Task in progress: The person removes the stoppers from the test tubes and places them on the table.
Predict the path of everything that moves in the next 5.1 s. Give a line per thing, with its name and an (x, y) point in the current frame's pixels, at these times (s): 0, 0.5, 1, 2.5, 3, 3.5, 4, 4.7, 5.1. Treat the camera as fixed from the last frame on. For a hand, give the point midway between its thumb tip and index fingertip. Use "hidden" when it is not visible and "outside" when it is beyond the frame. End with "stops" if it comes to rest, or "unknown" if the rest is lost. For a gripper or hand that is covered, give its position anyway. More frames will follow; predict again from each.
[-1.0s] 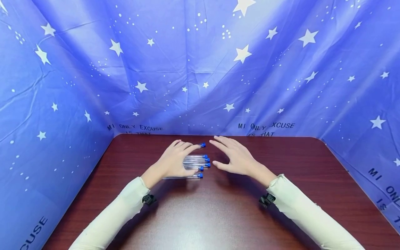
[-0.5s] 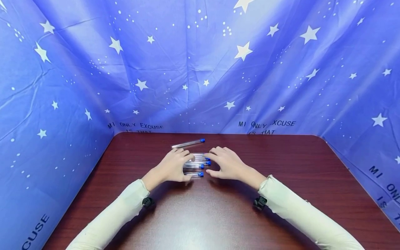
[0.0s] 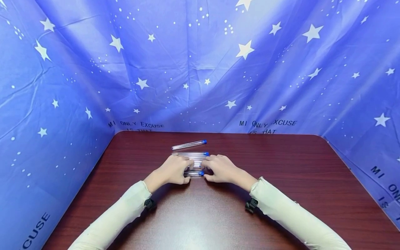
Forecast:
clear test tube: (182, 174) (182, 174) (183, 173) (197, 147) (199, 143) stops
blue stopper: (202, 174) (201, 174) (202, 173) (220, 147) (221, 144) stops
left hand: (194, 174) (193, 176) (193, 175) (209, 149) (214, 146) (217, 144) stops
right hand: (209, 174) (208, 175) (208, 175) (225, 150) stops

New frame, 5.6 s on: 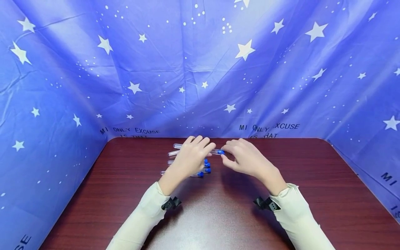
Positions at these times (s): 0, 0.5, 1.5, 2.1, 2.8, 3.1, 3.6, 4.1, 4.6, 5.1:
clear test tube: (198, 149) (193, 144) (191, 143) (189, 146) (191, 147) (192, 146) stops
blue stopper: (222, 152) (218, 146) (216, 146) (215, 146) (216, 148) (217, 148) (218, 148) (221, 149) (219, 148) (219, 145)
left hand: (215, 150) (212, 143) (206, 143) (208, 145) (211, 148) (211, 147) (212, 147) (215, 146) stops
right hand: (228, 155) (225, 147) (223, 149) (220, 147) (222, 148) (223, 148) (222, 151) (225, 152) (225, 150) (224, 146)

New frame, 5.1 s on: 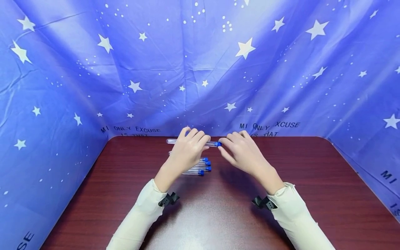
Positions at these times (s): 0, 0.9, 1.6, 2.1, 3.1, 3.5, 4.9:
clear test tube: (193, 142) (194, 150) (196, 163) (200, 177) (199, 187) (199, 189) (199, 191)
blue stopper: (219, 144) (219, 148) (229, 150) (234, 156) (236, 161) stops
left hand: (214, 142) (214, 148) (217, 161) (221, 176) (220, 187) (220, 188) (216, 191)
right hand: (225, 145) (226, 148) (237, 150) (241, 157) (245, 162) stops

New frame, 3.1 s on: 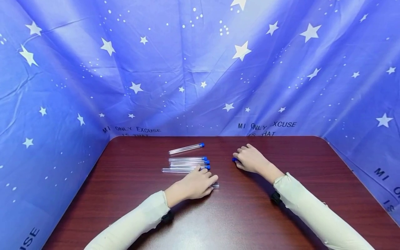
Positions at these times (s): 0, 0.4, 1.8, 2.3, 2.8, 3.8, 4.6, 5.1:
left hand: (219, 185) (219, 186) (215, 188) (213, 183) (199, 169) (192, 173) (192, 174) (197, 166)
right hand: (243, 160) (243, 161) (243, 161) (239, 159) (216, 164) (208, 175) (207, 174) (210, 165)

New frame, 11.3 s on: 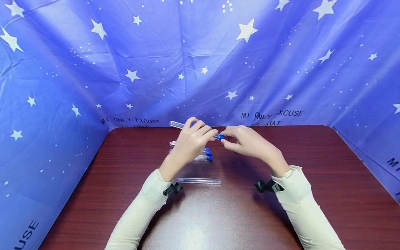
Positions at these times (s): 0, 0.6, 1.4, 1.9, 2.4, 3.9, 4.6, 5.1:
left hand: (222, 134) (220, 135) (217, 131) (216, 129) (217, 130) (219, 132) (217, 132) (214, 126)
right hand: (227, 140) (227, 140) (226, 134) (225, 134) (225, 135) (226, 139) (226, 136) (223, 130)

